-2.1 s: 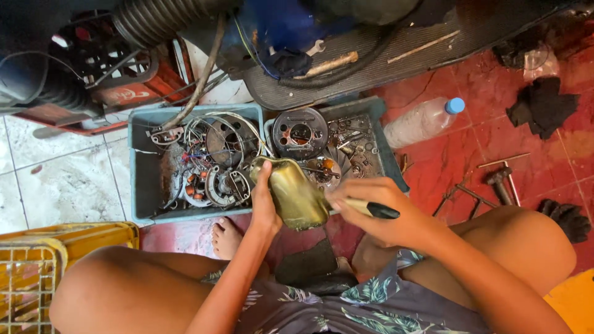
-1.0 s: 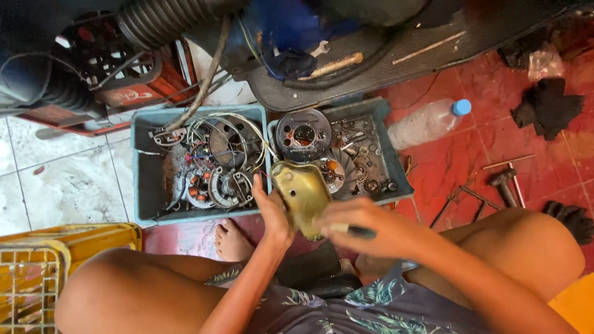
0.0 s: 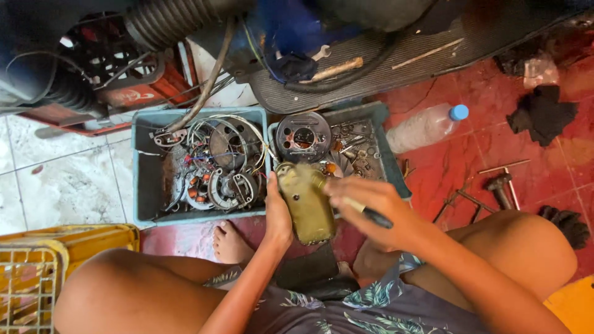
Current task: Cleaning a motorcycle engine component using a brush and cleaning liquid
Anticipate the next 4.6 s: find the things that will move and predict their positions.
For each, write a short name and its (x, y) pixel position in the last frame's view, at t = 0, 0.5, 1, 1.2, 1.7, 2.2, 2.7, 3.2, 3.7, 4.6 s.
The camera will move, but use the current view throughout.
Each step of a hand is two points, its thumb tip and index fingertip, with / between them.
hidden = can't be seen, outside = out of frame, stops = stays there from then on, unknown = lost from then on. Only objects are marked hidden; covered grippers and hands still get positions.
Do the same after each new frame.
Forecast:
brass-colored metal engine cover: (306, 203) (305, 204) (292, 195) (287, 194) (276, 187) (270, 183) (272, 184) (278, 188) (289, 193) (301, 199)
paintbrush with black-tipped handle: (349, 200) (348, 200) (343, 237) (347, 240) (347, 225) (345, 227) (347, 225) (358, 209) (360, 204) (364, 199)
left hand: (279, 155)/(282, 172) (275, 163)/(286, 183) (246, 177)/(275, 180) (240, 179)/(268, 179) (228, 184)/(254, 171) (222, 183)/(249, 170) (224, 184)/(252, 173) (227, 155)/(247, 169) (251, 155)/(262, 172) (261, 161)/(272, 178)
right hand: (338, 205)/(323, 205) (336, 209)/(328, 213) (333, 247)/(331, 249) (336, 244)/(327, 237) (366, 246)/(353, 243) (347, 237)/(326, 221) (352, 230)/(334, 217) (350, 217)/(354, 219) (350, 208)/(341, 212) (354, 201)/(337, 198)

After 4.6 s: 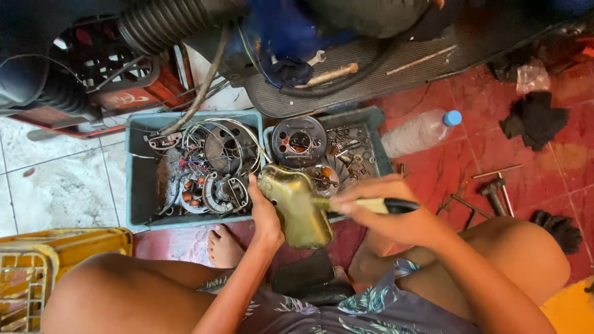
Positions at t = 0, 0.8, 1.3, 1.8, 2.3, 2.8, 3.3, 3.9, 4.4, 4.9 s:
brass-colored metal engine cover: (295, 205) (308, 220) (310, 210) (303, 209) (303, 208) (298, 208) (298, 207) (298, 205) (299, 204) (305, 200)
paintbrush with black-tipped handle: (357, 205) (360, 181) (350, 190) (333, 212) (339, 200) (329, 249) (342, 208) (335, 219) (321, 255) (336, 224)
left hand: (255, 167)/(266, 184) (281, 177)/(282, 177) (298, 185)/(296, 188) (293, 182)/(306, 180) (294, 173)/(293, 170) (275, 177)/(293, 183) (275, 176)/(290, 192) (295, 177)/(309, 181) (291, 178)/(309, 180) (285, 184)/(300, 194)
right hand: (347, 208)/(330, 204) (352, 184)/(339, 175) (337, 187)/(327, 184) (328, 219)/(319, 225) (328, 203)/(327, 204) (313, 256)/(321, 261) (329, 212)/(320, 206) (324, 223)/(322, 226) (314, 260)/(314, 264) (327, 232)/(323, 230)

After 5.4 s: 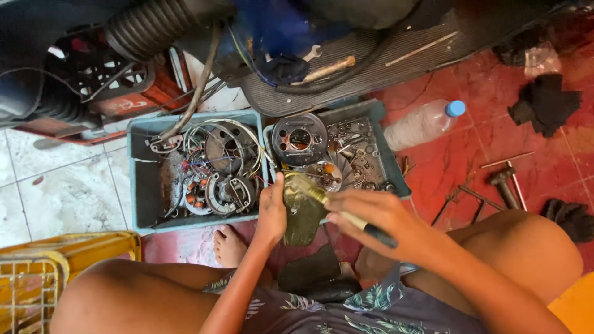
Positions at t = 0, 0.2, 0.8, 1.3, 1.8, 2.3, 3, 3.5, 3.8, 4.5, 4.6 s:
brass-colored metal engine cover: (303, 209) (304, 215) (305, 225) (306, 231) (298, 214) (291, 207) (283, 201) (282, 199) (283, 201) (289, 202) (290, 203)
paintbrush with black-tipped handle: (343, 212) (355, 199) (358, 199) (379, 195) (356, 209) (343, 230) (348, 223) (336, 251) (327, 257) (324, 242) (325, 239)
left hand: (280, 180)/(277, 185) (284, 179)/(286, 187) (292, 171)/(314, 183) (292, 180)/(308, 189) (268, 172)/(288, 183) (251, 174)/(278, 183) (239, 180)/(267, 183) (237, 183)/(263, 183) (238, 184)/(261, 185) (266, 178)/(270, 181) (274, 178)/(280, 182)
right hand: (333, 223)/(323, 223) (341, 203)/(336, 208) (346, 202)/(340, 205) (366, 201)/(362, 204) (347, 215)/(344, 220) (329, 244)/(326, 240) (343, 236)/(344, 232) (326, 262)/(334, 259) (319, 265)/(325, 267) (319, 247)/(327, 251) (313, 242)/(316, 247)

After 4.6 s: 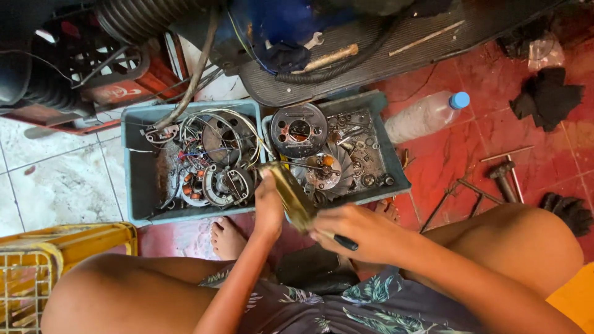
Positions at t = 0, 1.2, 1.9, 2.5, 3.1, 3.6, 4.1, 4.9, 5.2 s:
brass-colored metal engine cover: (290, 196) (295, 204) (299, 207) (303, 208) (309, 198) (303, 196) (302, 187) (289, 205) (289, 205)
paintbrush with black-tipped handle: (327, 233) (334, 236) (330, 235) (334, 235) (350, 203) (360, 194) (357, 197) (360, 197) (358, 211)
left hand: (274, 170)/(280, 174) (266, 167)/(277, 180) (267, 168)/(280, 188) (278, 172)/(286, 187) (293, 179)/(298, 208) (298, 178)/(299, 183) (288, 175)/(298, 189) (255, 162)/(277, 178) (254, 157)/(281, 171)
right hand: (314, 235)/(318, 241) (318, 245)/(313, 247) (315, 236)/(315, 242) (318, 242)/(312, 247) (336, 207)/(332, 211) (348, 198)/(344, 204) (349, 200)/(347, 203) (347, 201)/(339, 207) (346, 220)/(344, 226)

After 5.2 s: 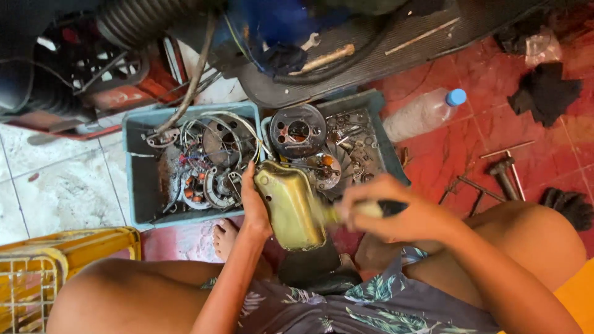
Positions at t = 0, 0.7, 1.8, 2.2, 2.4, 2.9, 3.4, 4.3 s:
brass-colored metal engine cover: (291, 206) (287, 205) (297, 209) (299, 207) (300, 210) stops
paintbrush with black-tipped handle: (358, 211) (366, 216) (357, 228) (352, 206) (351, 227) (352, 199) (343, 212) (331, 232)
left hand: (257, 158)/(283, 172) (255, 157)/(275, 171) (265, 162)/(285, 173) (271, 163)/(291, 177) (273, 165)/(291, 177) (276, 167)/(294, 178) (281, 161)/(284, 176) (289, 161)/(289, 176)
right hand: (347, 220)/(345, 226) (358, 233)/(359, 235) (340, 244)/(343, 248) (333, 216)/(324, 217) (333, 241)/(330, 245) (335, 203)/(326, 206) (325, 223)/(324, 221) (314, 240)/(314, 246)

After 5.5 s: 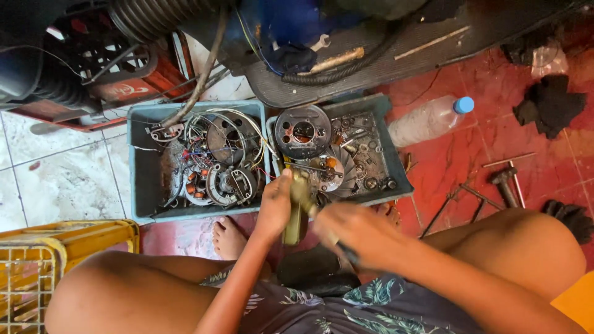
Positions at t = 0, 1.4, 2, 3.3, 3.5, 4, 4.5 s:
brass-colored metal engine cover: (297, 209) (298, 211) (304, 202) (315, 171) (313, 171) (313, 182) (310, 185)
paintbrush with black-tipped handle: (326, 225) (328, 229) (346, 198) (338, 180) (379, 141) (342, 209) (342, 180)
left hand: (288, 170)/(299, 193) (296, 178)/(303, 183) (282, 172)/(280, 171) (306, 152)/(316, 155) (298, 146)/(314, 150) (288, 150)/(319, 155) (291, 154)/(318, 160)
right hand: (327, 234)/(327, 236) (325, 231)/(320, 230) (340, 201)/(341, 201) (326, 186)/(311, 176) (369, 156)/(360, 128) (335, 220)/(336, 218) (332, 197)/(339, 202)

